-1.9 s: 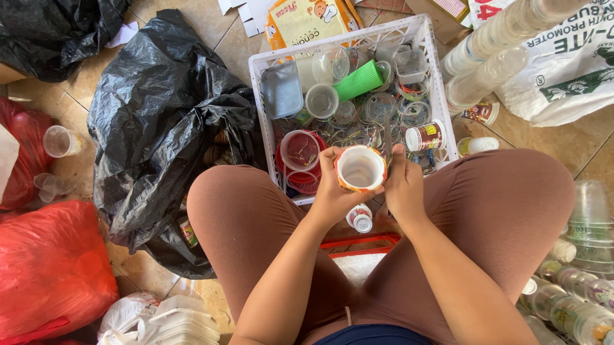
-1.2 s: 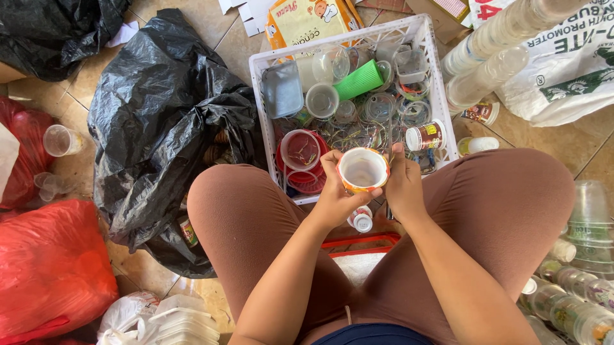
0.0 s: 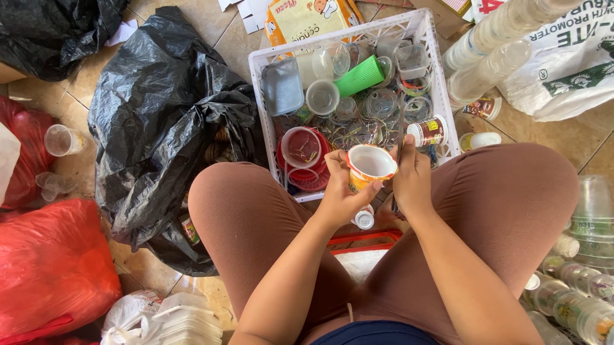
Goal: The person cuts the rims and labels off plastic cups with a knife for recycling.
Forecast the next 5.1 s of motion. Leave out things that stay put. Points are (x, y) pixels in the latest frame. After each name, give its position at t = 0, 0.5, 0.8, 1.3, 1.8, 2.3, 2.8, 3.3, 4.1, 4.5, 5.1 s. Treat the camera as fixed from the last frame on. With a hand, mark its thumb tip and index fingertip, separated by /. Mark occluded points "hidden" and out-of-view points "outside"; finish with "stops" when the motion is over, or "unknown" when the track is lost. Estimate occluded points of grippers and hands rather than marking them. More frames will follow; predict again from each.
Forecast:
yellow and white plastic cup: (369, 168) (365, 164) (358, 160) (348, 159) (353, 157) (365, 167) (359, 163) (339, 155) (378, 169) (371, 165) (341, 152)
kitchen knife: (399, 144) (392, 148) (386, 147) (377, 154) (383, 145) (393, 142) (387, 146) (371, 156) (409, 142) (400, 140) (370, 156)
left hand: (378, 183)/(348, 160) (377, 183)/(345, 163) (370, 178)/(342, 161) (362, 170)/(329, 157) (374, 172)/(338, 140) (385, 186)/(348, 152) (381, 179)/(341, 148) (360, 163)/(316, 140) (393, 184)/(372, 145) (383, 178)/(362, 141) (349, 159)/(328, 132)
right hand: (414, 137)/(389, 172) (404, 141)/(394, 179) (399, 139)/(387, 179) (389, 146)/(383, 190) (399, 141)/(388, 187) (407, 141)/(397, 183) (395, 141)/(388, 184) (381, 147)/(379, 192) (420, 134)/(396, 172) (409, 137)/(394, 178) (384, 148)/(381, 192)

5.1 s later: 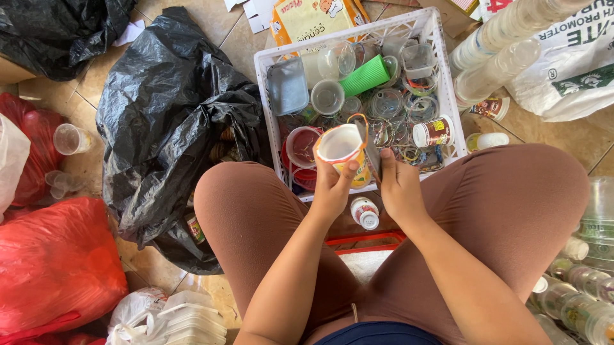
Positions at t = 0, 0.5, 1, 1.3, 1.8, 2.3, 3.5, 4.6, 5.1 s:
yellow and white plastic cup: (344, 153) (358, 160) (378, 170) (377, 170) (368, 165) (353, 161) (370, 168) stops
kitchen knife: (373, 157) (388, 149) (406, 144) (405, 145) (394, 146) (382, 154) (399, 143) stops
left hand: (352, 160)/(331, 133) (382, 179)/(344, 142) (393, 186)/(377, 151) (389, 187)/(372, 148) (378, 181)/(360, 144) (356, 174)/(343, 143) (393, 184)/(361, 147) (386, 188)/(361, 144) (385, 182)/(355, 143)
right hand: (387, 149)/(384, 193) (401, 144)/(390, 185) (414, 136)/(395, 174) (411, 135)/(390, 179) (404, 139)/(395, 180) (393, 145)/(384, 183) (408, 141)/(394, 181) (415, 139)/(392, 177) (408, 137)/(393, 180)

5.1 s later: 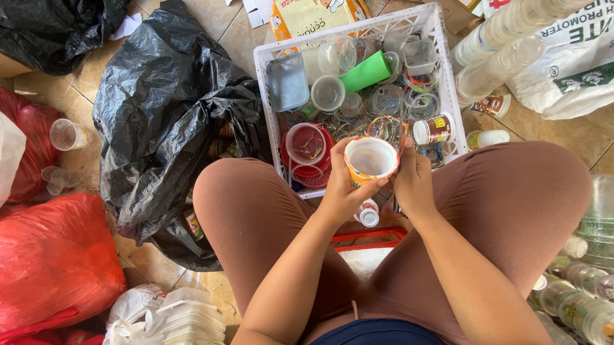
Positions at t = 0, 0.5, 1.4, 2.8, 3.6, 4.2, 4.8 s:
yellow and white plastic cup: (370, 162) (351, 153) (374, 165) (373, 164) (358, 160) (357, 168) (360, 170)
kitchen knife: (401, 141) (379, 153) (401, 147) (401, 148) (396, 156) (388, 139) (390, 139)
left hand: (386, 180)/(356, 139) (372, 165)/(338, 132) (390, 186)/(357, 146) (392, 184)/(354, 144) (373, 164)/(336, 137) (361, 153)/(342, 138) (365, 153)/(347, 138)
right hand: (410, 134)/(394, 178) (392, 140)/(388, 187) (413, 136)/(392, 171) (415, 133)/(392, 170) (412, 137)/(393, 156) (395, 140)/(384, 156) (390, 141)/(385, 157)

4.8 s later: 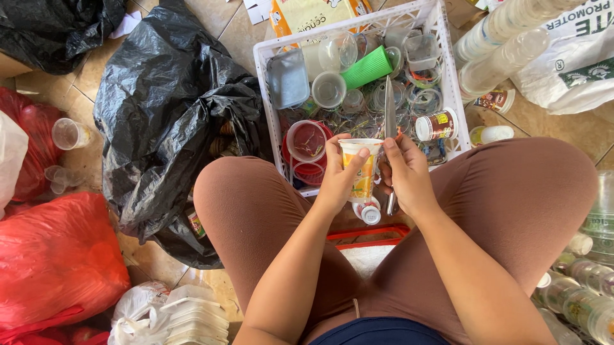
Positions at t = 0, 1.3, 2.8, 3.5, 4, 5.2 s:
left hand: (365, 151)/(348, 135) (352, 147)/(351, 142) (365, 154)/(365, 153) (370, 160)/(363, 144) (376, 162)/(362, 141) (378, 165)/(346, 128)
right hand: (390, 138)/(385, 154) (387, 145)/(376, 154) (387, 151)/(391, 158) (401, 151)/(393, 157) (397, 155)/(389, 154) (389, 162)/(384, 160)

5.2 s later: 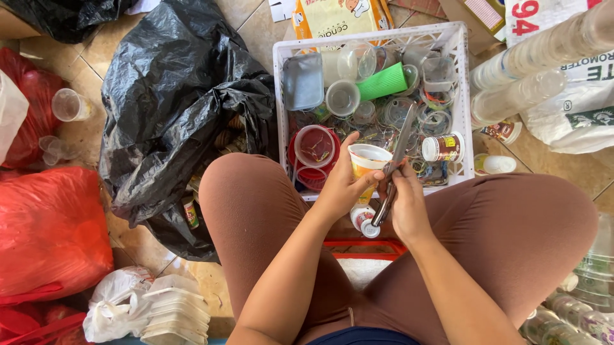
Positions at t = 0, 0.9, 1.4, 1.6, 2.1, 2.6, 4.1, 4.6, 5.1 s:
yellow and white plastic cup: (367, 168) (368, 162) (372, 159) (380, 158) (387, 166) (387, 165) (382, 181) (373, 166) (372, 164)
kitchen knife: (398, 156) (394, 157) (427, 152) (438, 155) (458, 161) (455, 163) (466, 153) (440, 151) (434, 144)
left hand: (387, 173)/(358, 132) (374, 160)/(353, 131) (385, 172)/(360, 128) (393, 182)/(371, 131) (391, 189)/(387, 145) (390, 187)/(387, 143) (376, 203)/(392, 152) (385, 190)/(367, 143) (387, 188)/(365, 140)
right hand: (395, 170)/(391, 168) (395, 166)/(388, 169) (425, 153)/(417, 148) (418, 159)/(418, 144) (407, 158)/(429, 144) (411, 154)/(431, 145) (418, 153)/(444, 141) (406, 158)/(423, 137) (406, 160)/(416, 142)

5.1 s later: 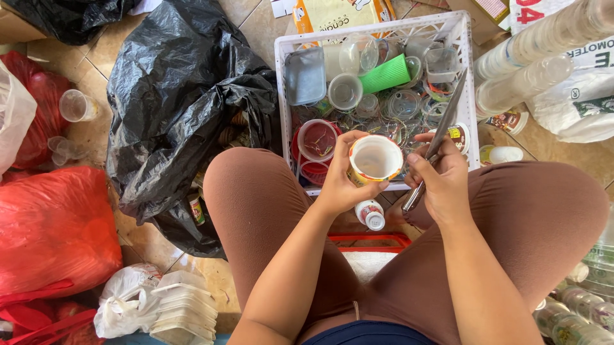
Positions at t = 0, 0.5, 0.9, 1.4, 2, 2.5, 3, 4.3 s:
yellow and white plastic cup: (374, 161) (373, 157) (357, 150) (381, 147) (377, 222) (370, 217) stops
kitchen knife: (436, 140) (419, 140) (414, 171) (435, 149) (385, 193) (408, 203) (397, 223) (354, 246)
left hand: (389, 185)/(367, 137) (393, 174)/(362, 134) (356, 147)/(341, 118) (290, 144)/(287, 128) (273, 143)/(269, 129) (273, 144)/(272, 129) (281, 145)/(282, 126) (263, 137)/(271, 128)
right hand: (409, 156)/(418, 138) (387, 172)/(403, 145) (380, 173)/(384, 157) (405, 172)/(418, 154) (388, 230)/(402, 207) (420, 219)/(415, 209) (422, 243)/(421, 241) (378, 255)/(371, 236)

